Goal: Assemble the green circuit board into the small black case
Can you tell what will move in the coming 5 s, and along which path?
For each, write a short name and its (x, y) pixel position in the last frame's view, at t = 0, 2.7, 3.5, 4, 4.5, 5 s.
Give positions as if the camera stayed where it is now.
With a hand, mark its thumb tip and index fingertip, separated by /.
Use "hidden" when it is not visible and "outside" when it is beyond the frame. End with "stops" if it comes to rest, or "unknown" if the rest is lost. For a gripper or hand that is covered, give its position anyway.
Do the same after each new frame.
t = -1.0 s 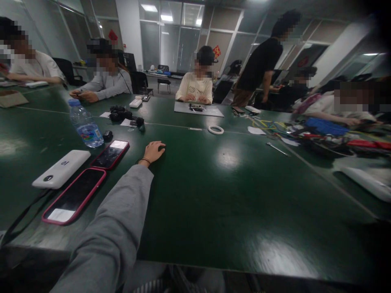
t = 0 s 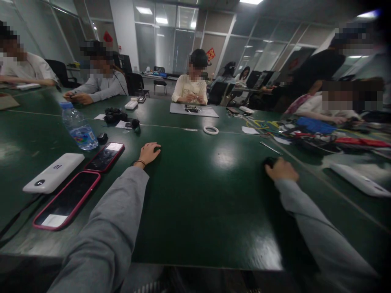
small black case: hidden (179, 149) (182, 150) (172, 149) stops
left hand: (159, 149)/(160, 147) (163, 145)/(161, 144) (165, 147)/(164, 144) (166, 153)/(165, 144) (165, 157)/(165, 145) (165, 152)/(164, 145)

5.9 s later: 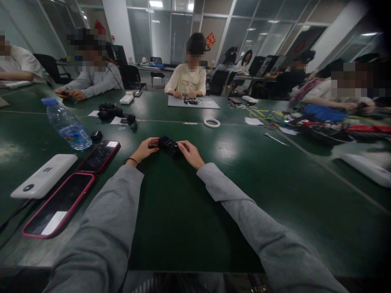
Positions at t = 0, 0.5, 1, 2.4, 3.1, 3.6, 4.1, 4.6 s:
small black case: (168, 146) (169, 146) (170, 146) (174, 144) (177, 151) (173, 146) stops
left hand: (160, 150)/(160, 139) (159, 146)/(158, 137) (161, 144)/(159, 138) (160, 141)/(156, 131) (153, 142)/(153, 137) (158, 141)/(158, 137) (153, 138)/(156, 138) (155, 140)/(159, 141)
right hand: (179, 145)/(177, 144) (185, 140)/(179, 146) (182, 142)/(180, 146) (190, 139)/(186, 142) (194, 139)/(192, 142) (186, 141)/(184, 141) (188, 140)/(187, 141) (185, 142)/(184, 141)

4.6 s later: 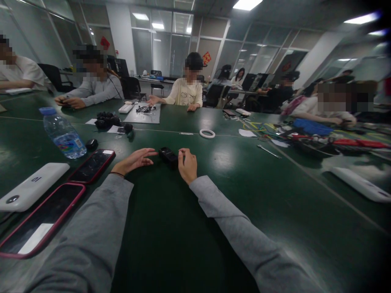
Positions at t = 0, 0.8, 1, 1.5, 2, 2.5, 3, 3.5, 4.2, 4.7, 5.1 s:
left hand: (150, 150)/(154, 151) (145, 148)/(149, 147) (148, 152)/(151, 154) (149, 150)/(152, 148) (153, 154)/(155, 150) (154, 155)/(155, 151) (154, 155)/(155, 151) (154, 155)/(155, 152) (163, 154)/(162, 152) (162, 153)/(162, 153) (158, 148)/(162, 151)
right hand: (179, 152)/(178, 151) (185, 150)/(186, 150) (179, 152)/(181, 150) (167, 167)/(169, 151) (165, 167)/(171, 149) (166, 164)/(170, 154) (166, 164)/(170, 153) (163, 167)/(163, 152) (166, 164)/(165, 152) (166, 164)/(167, 152) (167, 163)/(168, 151)

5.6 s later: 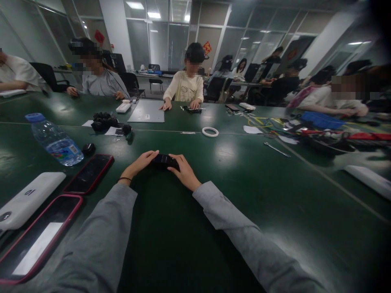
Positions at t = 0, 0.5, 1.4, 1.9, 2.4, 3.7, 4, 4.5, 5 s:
right hand: (170, 168)/(170, 156) (170, 169)/(169, 156) (174, 170)/(168, 159) (174, 170)/(169, 158) (173, 170)/(169, 158) (168, 170)/(175, 152) (171, 166)/(175, 153) (173, 161)/(174, 155) (174, 160)/(174, 156)

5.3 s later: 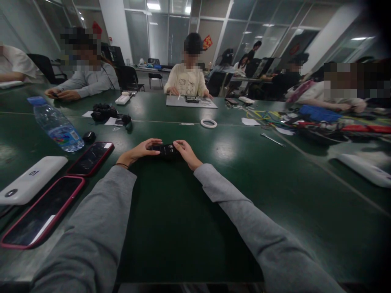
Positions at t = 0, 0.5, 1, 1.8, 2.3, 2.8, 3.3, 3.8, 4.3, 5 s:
small black case: (165, 151) (162, 148) (161, 148) (182, 135) (180, 139) (175, 143) stops
left hand: (159, 153)/(162, 142) (160, 157)/(163, 146) (160, 153)/(163, 143) (154, 145)/(156, 136) (153, 148)/(155, 137) (153, 145)/(153, 137) stops
right hand: (174, 143)/(174, 142) (175, 142)/(176, 147) (167, 152)/(168, 141) (183, 139)/(190, 132) (181, 143)/(187, 137) (178, 148)/(181, 136) (180, 148)/(180, 138) (177, 149)/(180, 136) (176, 149)/(178, 137) (177, 146)/(179, 139)

